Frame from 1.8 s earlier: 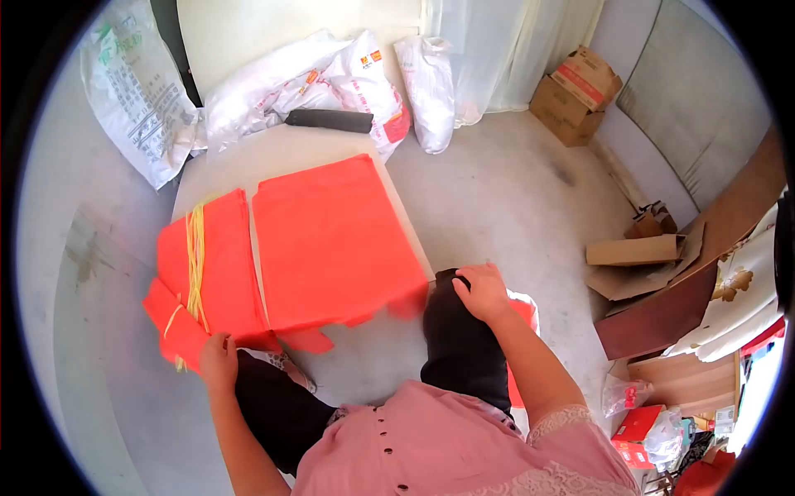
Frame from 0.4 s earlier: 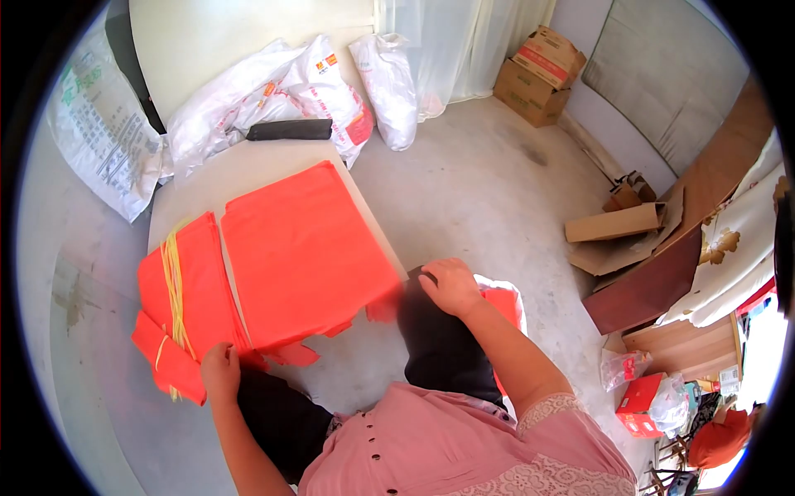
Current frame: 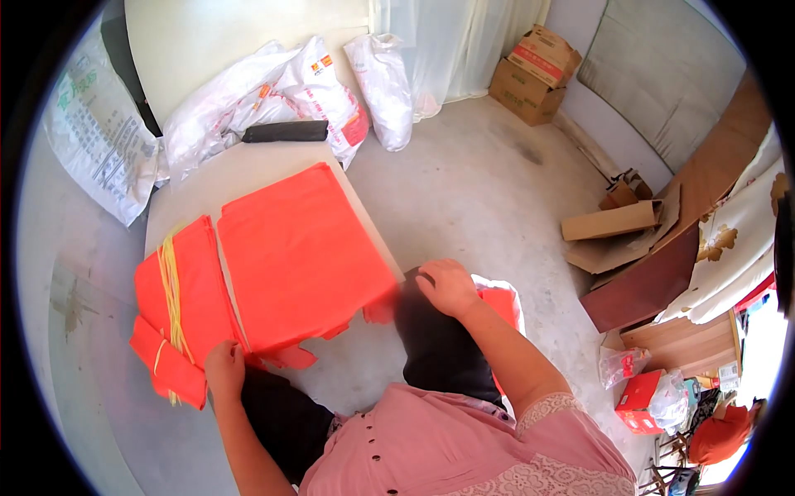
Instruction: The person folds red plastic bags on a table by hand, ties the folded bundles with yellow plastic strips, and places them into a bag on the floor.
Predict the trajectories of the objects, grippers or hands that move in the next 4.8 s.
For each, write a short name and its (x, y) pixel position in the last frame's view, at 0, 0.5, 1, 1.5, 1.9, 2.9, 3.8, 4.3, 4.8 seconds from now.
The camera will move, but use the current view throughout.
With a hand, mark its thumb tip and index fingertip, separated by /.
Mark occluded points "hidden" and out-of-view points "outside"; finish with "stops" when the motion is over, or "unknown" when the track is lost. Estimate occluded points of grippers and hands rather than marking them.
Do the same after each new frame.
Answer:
left hand: (236, 348)/(232, 345) (240, 346)/(236, 343) (243, 346)/(237, 342) (244, 345)/(238, 340) (244, 343)/(240, 337) (268, 285)/(248, 260) (264, 276)/(247, 252) (258, 280)/(242, 253) (312, 313)/(309, 307)
right hand: (422, 278)/(424, 273) (421, 278)/(424, 273) (421, 278)/(424, 271) (421, 278)/(423, 273) (419, 277)/(422, 272) (345, 264)/(333, 242) (337, 265)/(325, 246) (340, 327)/(335, 326) (327, 305)/(325, 301)

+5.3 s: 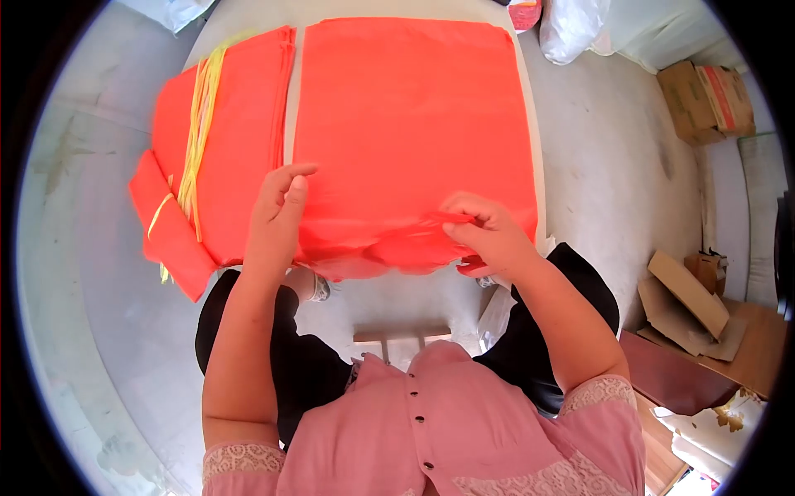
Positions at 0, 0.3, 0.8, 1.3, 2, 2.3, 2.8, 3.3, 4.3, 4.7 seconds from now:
red plastic bag: (414, 139) (406, 139) (404, 141) (412, 152) (413, 153) (412, 148) (415, 153) (416, 154) (414, 163) (417, 154)
left hand: (303, 176)/(315, 169) (274, 203)/(283, 188) (316, 253)/(289, 210) (330, 319)/(307, 270) (318, 291)/(321, 268) (329, 268)/(321, 248) (346, 232)/(346, 222) (407, 265)/(419, 242) (393, 281)/(428, 249) (400, 260)/(424, 240)
right hand: (446, 227)/(443, 226) (454, 215)/(444, 209) (457, 208)/(447, 203) (443, 300)/(426, 272) (370, 326)/(359, 322) (402, 257)/(400, 244) (438, 236)/(432, 218) (442, 230)/(438, 220) (448, 277)/(444, 282) (488, 243)/(479, 221)

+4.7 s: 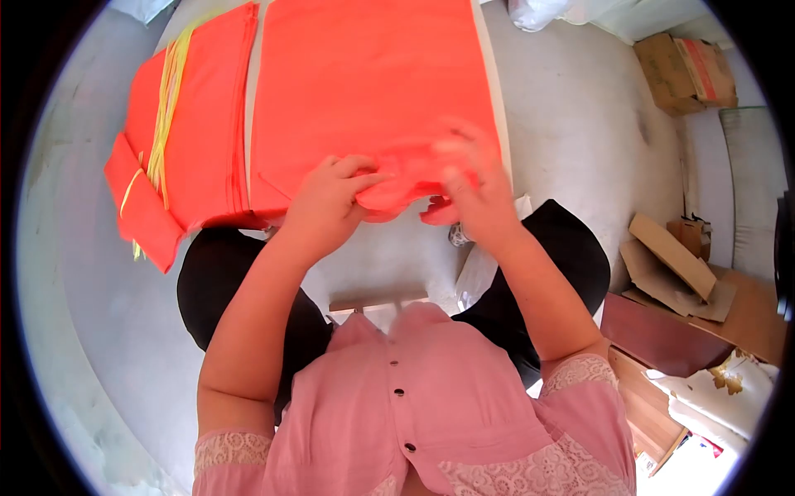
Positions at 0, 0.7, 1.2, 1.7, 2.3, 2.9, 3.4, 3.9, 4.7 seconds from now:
red plastic bag: (373, 99) (382, 101) (379, 104) (359, 94) (364, 90) (366, 88) (367, 81) stops
left hand: (358, 201)/(382, 179) (360, 182)/(375, 171) (355, 205)/(390, 185) (356, 208)/(386, 186) (355, 216)/(366, 200) (364, 215)/(377, 199) (364, 211)/(378, 196) (366, 204)/(375, 189) (371, 188)/(372, 162)
right hand: (444, 172)/(434, 150) (501, 137)/(515, 118) (483, 258)/(505, 221) (414, 170)/(403, 141) (403, 168)/(382, 144) (409, 161)/(394, 152) (402, 167)/(379, 159) (406, 166)/(389, 148) (406, 193)/(387, 176)

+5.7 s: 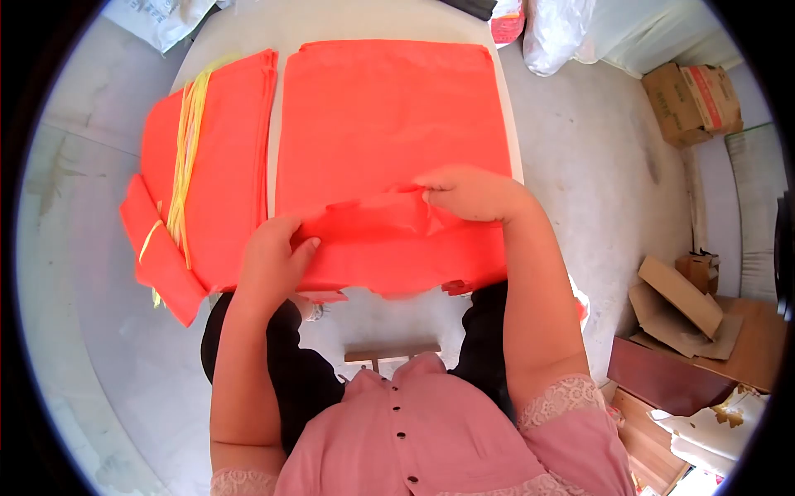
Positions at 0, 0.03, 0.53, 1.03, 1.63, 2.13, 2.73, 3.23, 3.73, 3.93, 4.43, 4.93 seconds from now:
red plastic bag: (395, 161) (393, 161) (394, 144) (398, 139) (397, 137) (396, 135) (399, 129) (404, 181) (398, 184) (398, 182) (397, 183) (398, 175)
left hand: (311, 241)/(304, 229) (309, 238)/(301, 228) (307, 198)/(301, 200) (307, 189)/(296, 196) (292, 209)/(286, 200) (287, 220)/(302, 181) (277, 197)/(283, 181) (289, 179)/(300, 176) (293, 180)/(288, 175) (295, 181)/(282, 168) (297, 187)/(278, 170) (379, 240)/(383, 179)
right hand: (429, 196)/(416, 195) (429, 192)/(419, 191) (491, 191)/(486, 168) (500, 187)/(495, 188) (494, 218)/(487, 182) (519, 192)/(490, 169) (519, 174)/(515, 165) (508, 161)/(510, 147) (498, 164)/(499, 158) (497, 166)/(499, 155) (498, 171)/(509, 151) (402, 241)/(398, 176)

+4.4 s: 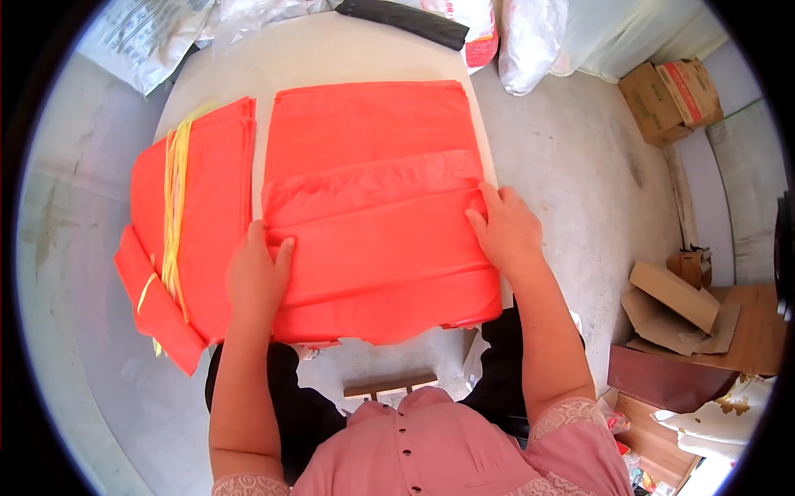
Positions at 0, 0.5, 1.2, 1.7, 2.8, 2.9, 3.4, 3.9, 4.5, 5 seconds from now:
red plastic bag: (379, 236) (379, 229) (376, 233) (378, 231) (385, 224) (383, 224) (385, 226) (385, 226) stops
left hand: (283, 245)/(263, 228) (365, 292)/(364, 234) (296, 304)/(300, 246) (280, 302)/(299, 252) (286, 230)/(264, 198) (288, 231)/(270, 200) (372, 257)/(372, 216) (353, 279)/(351, 221) (277, 227)/(274, 204) (310, 247)/(291, 200)
right hand: (476, 213)/(487, 191) (388, 291)/(379, 230) (482, 266)/(453, 217) (499, 255)/(465, 219) (479, 187)/(486, 161) (479, 193)/(484, 168) (355, 276)/(355, 216) (425, 265)/(422, 205) (536, 183)/(507, 170) (472, 216)/(480, 173)

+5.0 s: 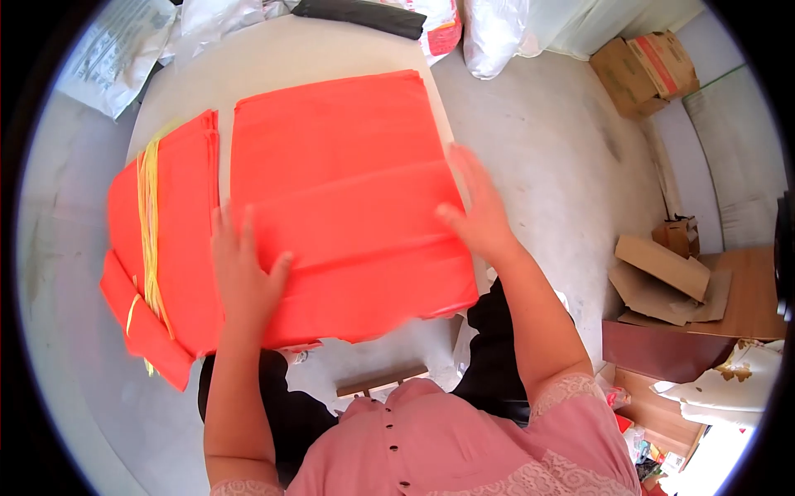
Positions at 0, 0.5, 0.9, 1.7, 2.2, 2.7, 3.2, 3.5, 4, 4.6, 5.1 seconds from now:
left hand: (277, 252)/(253, 208) (293, 266)/(311, 222) (286, 252)/(298, 218) (344, 280)/(332, 247) (348, 320)/(337, 257) (347, 289)/(336, 238) (366, 290)/(331, 220) (371, 308)/(352, 234) (366, 316)/(355, 250) (364, 317)/(358, 255) (367, 319)/(363, 259)
right hand: (434, 205)/(440, 159) (426, 229)/(391, 209) (441, 211)/(415, 194) (366, 220)/(381, 176) (363, 221)/(366, 195) (355, 216)/(366, 208) (341, 187)/(345, 162) (331, 177)/(334, 153) (323, 214)/(314, 180) (347, 219)/(364, 156) (344, 226)/(364, 157)

